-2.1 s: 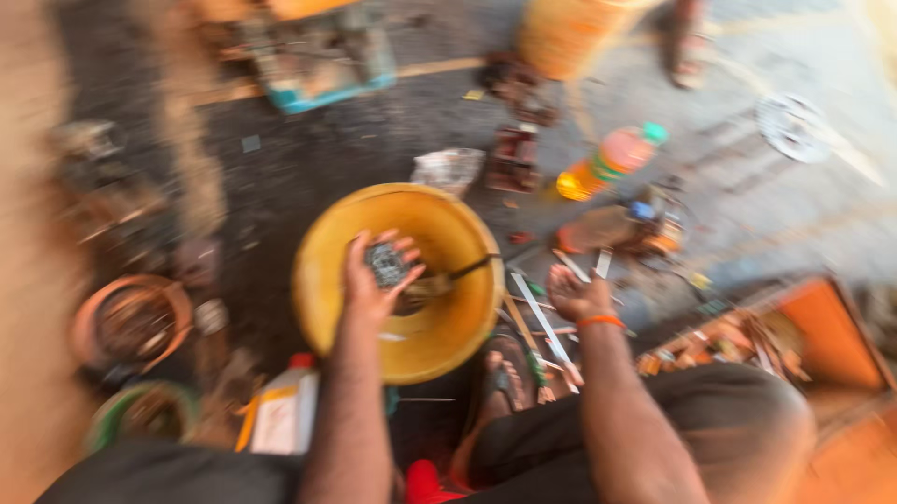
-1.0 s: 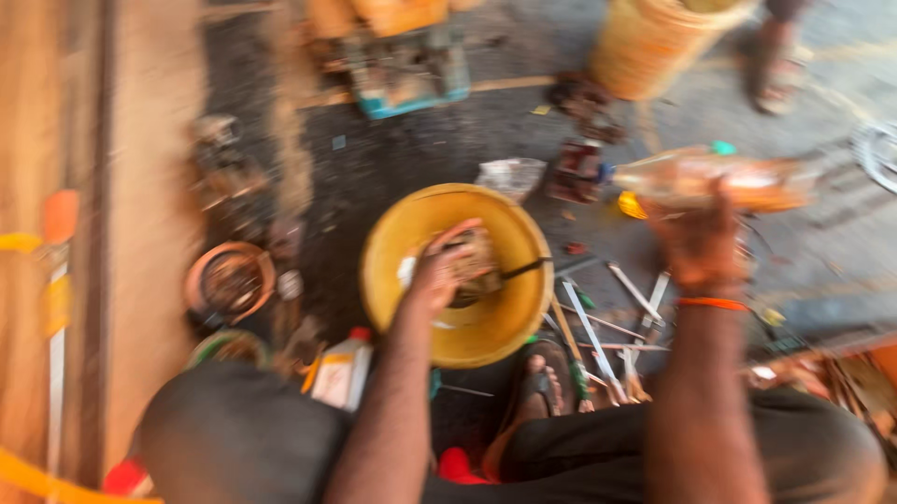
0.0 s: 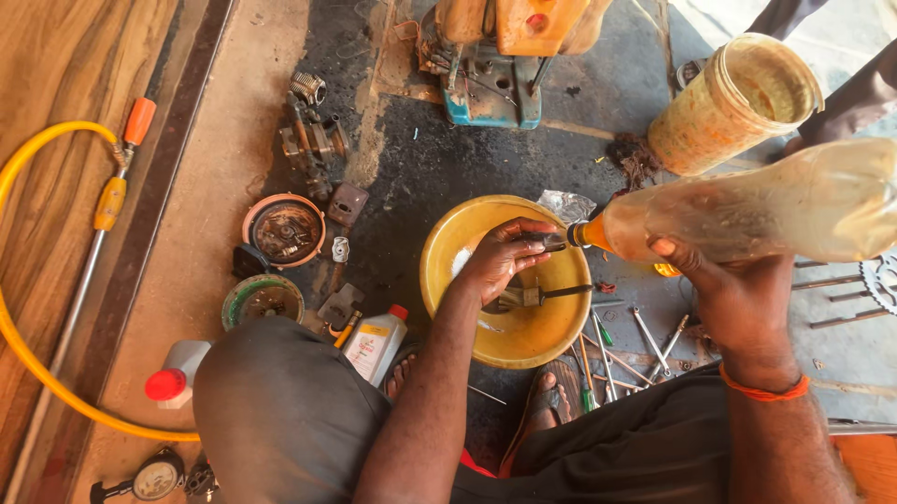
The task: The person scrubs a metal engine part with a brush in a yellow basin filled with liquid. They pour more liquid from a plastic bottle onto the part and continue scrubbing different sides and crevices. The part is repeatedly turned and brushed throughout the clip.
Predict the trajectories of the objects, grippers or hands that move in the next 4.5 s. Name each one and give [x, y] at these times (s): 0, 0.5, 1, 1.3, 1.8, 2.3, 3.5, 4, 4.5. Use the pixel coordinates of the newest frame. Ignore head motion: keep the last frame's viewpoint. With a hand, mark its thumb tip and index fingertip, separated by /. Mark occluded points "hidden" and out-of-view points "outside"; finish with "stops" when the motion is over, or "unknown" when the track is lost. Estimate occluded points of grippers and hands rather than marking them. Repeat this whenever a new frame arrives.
small dark square metal engine part: [540, 242] [530, 245] [529, 238] [518, 244] [517, 246] [523, 243] [533, 250] [567, 223] [485, 263]
clear plastic bottle with blue cap: [743, 213] [745, 218] [732, 210] [738, 214] [731, 225] [725, 227] [755, 217] [693, 297] [659, 311]
left hand: [539, 246]/[546, 229] [519, 243]/[524, 225] [522, 229]/[528, 219] [510, 234]/[521, 231] [517, 216]/[544, 223] [513, 218]/[534, 217] [525, 233]/[551, 237] [594, 243]/[581, 192] [508, 265]/[487, 233]
right hand: [658, 243]/[698, 194] [662, 246]/[705, 200] [650, 237]/[691, 199] [654, 234]/[691, 205] [658, 252]/[702, 211] [638, 250]/[678, 219] [685, 236]/[711, 217] [704, 269]/[675, 284] [653, 311]/[682, 298]

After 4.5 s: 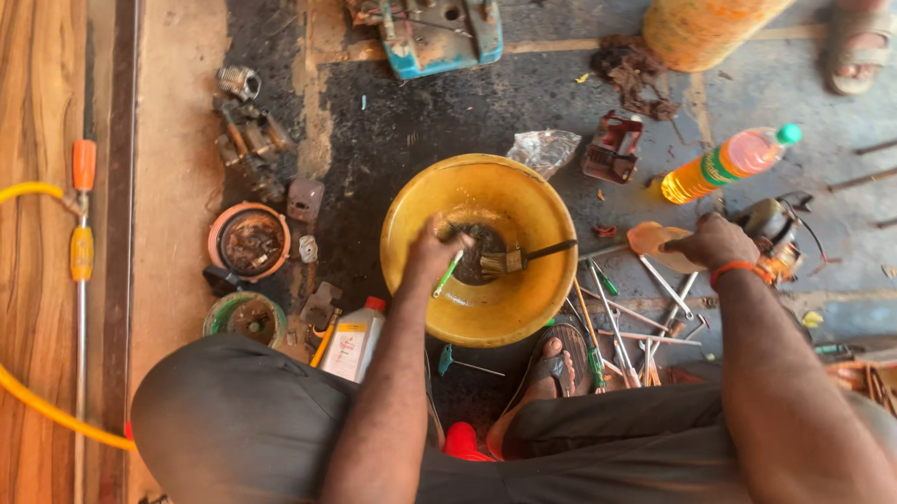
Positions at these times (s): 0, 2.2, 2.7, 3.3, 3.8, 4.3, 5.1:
small dark square metal engine part: [448, 235] hidden hidden hidden hidden hidden outside
clear plastic bottle with blue cap: [670, 246] hidden [663, 216] stops
red-brown slotted engine cover: [612, 147] [612, 147] [612, 147] [612, 139] [537, 120] [482, 227] [472, 232]
left hand: [473, 233]/[446, 200] outside outside [393, 152]/[377, 148] [449, 171]/[424, 151] [496, 282]/[462, 247] [448, 194]/[470, 220]

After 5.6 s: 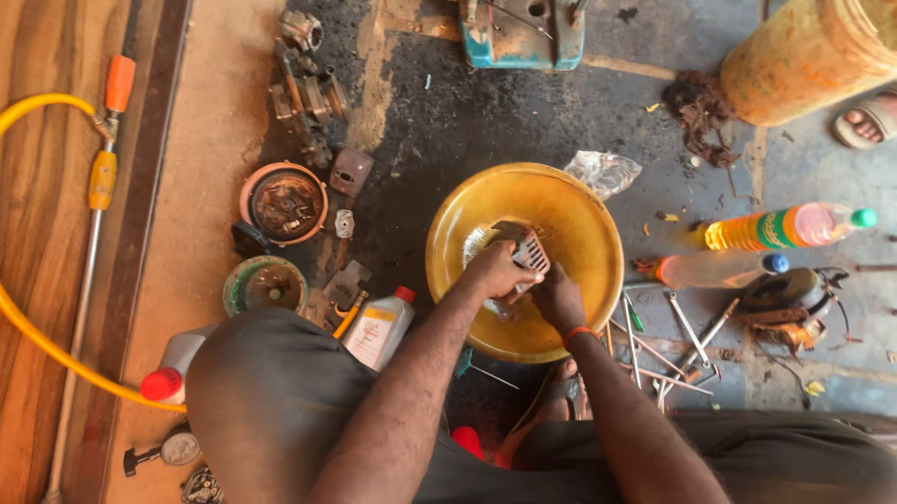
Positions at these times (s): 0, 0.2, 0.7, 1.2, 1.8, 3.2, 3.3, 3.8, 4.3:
red-brown slotted engine cover: [523, 255] [518, 256] [543, 286] [540, 283] [536, 256] [531, 260] [536, 268] [539, 274] [547, 279]
black-handled paintbrush: [587, 269] [590, 267] [586, 289] [577, 305] [562, 289] [560, 279] [565, 270] [561, 294] [570, 296]
left hand: [537, 278]/[517, 258] [530, 288]/[515, 264] [546, 312]/[546, 284] [542, 313]/[538, 277] [540, 296]/[527, 259] [527, 280]/[523, 264] [520, 285]/[527, 267] [514, 292]/[530, 278] [517, 291]/[535, 279]
right hand: [532, 279]/[542, 268] [572, 263]/[575, 257] [553, 295]/[551, 278] [557, 300]/[544, 279] [561, 290]/[549, 272] [556, 272]/[552, 259] [557, 275]/[551, 260] [558, 290]/[554, 276] [567, 287]/[561, 275]

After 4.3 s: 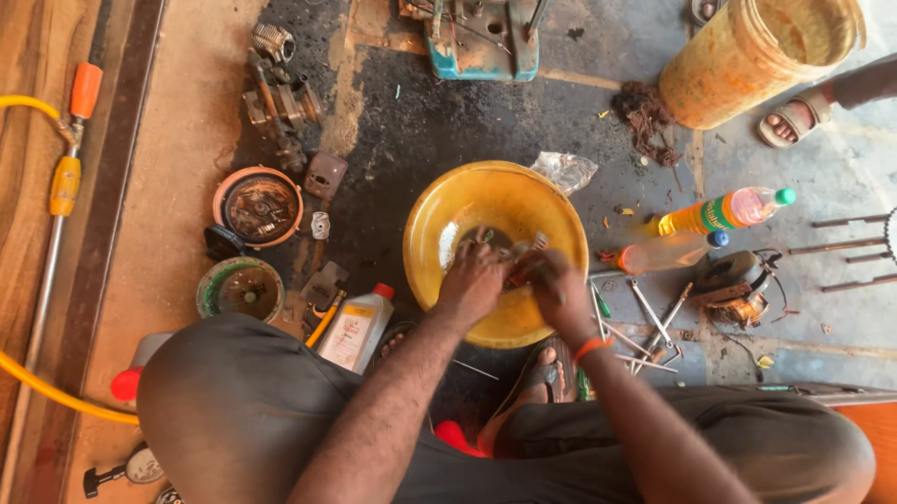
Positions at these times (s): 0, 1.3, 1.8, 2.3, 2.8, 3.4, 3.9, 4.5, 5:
red-brown slotted engine cover: [520, 263] [485, 250] [507, 276] [501, 277] [503, 275] [494, 253] [475, 220] [500, 228] [494, 226]
black-handled paintbrush: [542, 276] [582, 242] [548, 260] [529, 261] [530, 273] [558, 248] [551, 252] [563, 250] [563, 254]
left hand: [493, 275]/[509, 264] [479, 230]/[494, 248] [499, 213]/[512, 240] [498, 219]/[501, 248] [501, 222]/[511, 244] [477, 210]/[488, 229] [481, 221]/[483, 219] [505, 235]/[511, 237] [511, 238]/[511, 234]
right hand: [539, 267]/[533, 256] [543, 238]/[536, 236] [527, 274]/[518, 257] [514, 274]/[506, 259] [518, 269]/[512, 257] [539, 242]/[538, 240] [522, 236]/[508, 246] [514, 257]/[510, 249] [518, 250]/[510, 243]

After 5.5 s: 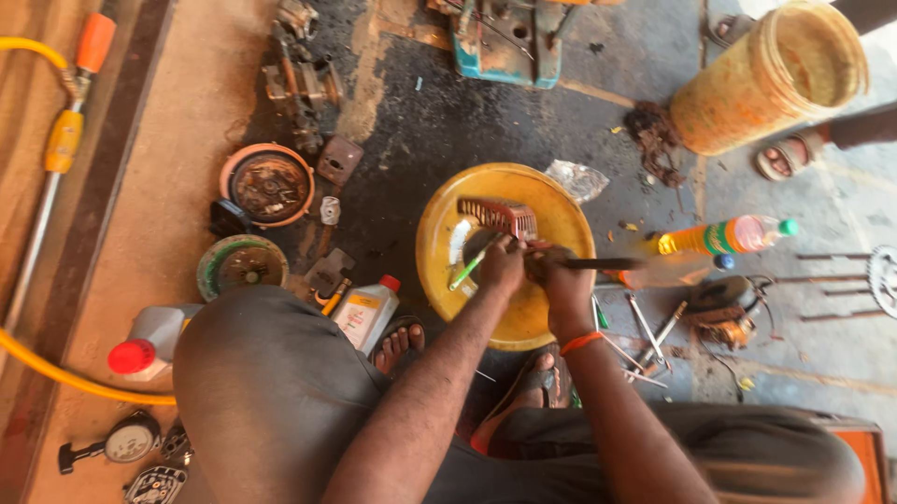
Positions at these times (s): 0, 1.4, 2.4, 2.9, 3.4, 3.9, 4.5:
red-brown slotted engine cover: [505, 221] [499, 244] [496, 237] [500, 236] [508, 236] [501, 231] [501, 223]
black-handled paintbrush: [582, 263] [581, 252] [554, 266] [542, 274] [539, 289] [520, 290] [543, 273]
left hand: [523, 241]/[523, 238] [500, 233]/[503, 236] [504, 223]/[489, 203] [502, 231]/[488, 222] [507, 240]/[490, 236] [502, 232]/[497, 230] [495, 217]/[499, 224]
right hand: [540, 255]/[533, 245] [546, 254]/[540, 241] [535, 261]/[526, 250] [528, 263]/[519, 250] [532, 277]/[522, 256] [521, 264]/[515, 252] [522, 266]/[522, 263]

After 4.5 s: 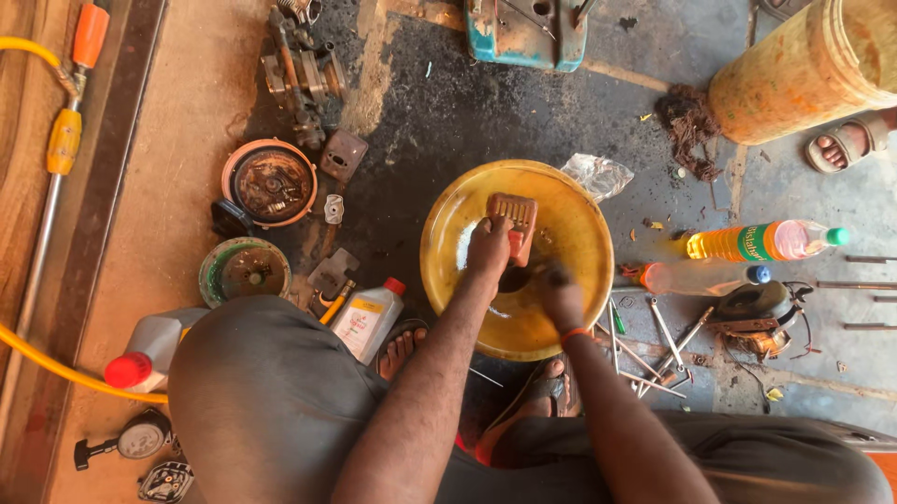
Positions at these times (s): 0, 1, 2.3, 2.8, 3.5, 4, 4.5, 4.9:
red-brown slotted engine cover: [513, 225] [530, 238] [539, 252] [532, 251] [519, 234] [525, 225] [543, 226] [548, 217]
black-handled paintbrush: [556, 277] [559, 293] [573, 292] [568, 279] [592, 273] [521, 288] [573, 323] [626, 293]
left hand: [506, 219]/[511, 226] [516, 222]/[514, 244] [535, 223]/[522, 246] [511, 214]/[521, 249] [510, 217]/[518, 232] [528, 229]/[534, 230] [550, 242]/[554, 239] [554, 247]/[557, 248]
right hand: [534, 270]/[535, 265] [534, 288]/[530, 275] [564, 283]/[556, 264] [559, 284]/[557, 270] [563, 259]/[560, 258] [513, 280]/[510, 271] [564, 300]/[561, 277] [548, 293]/[543, 279]

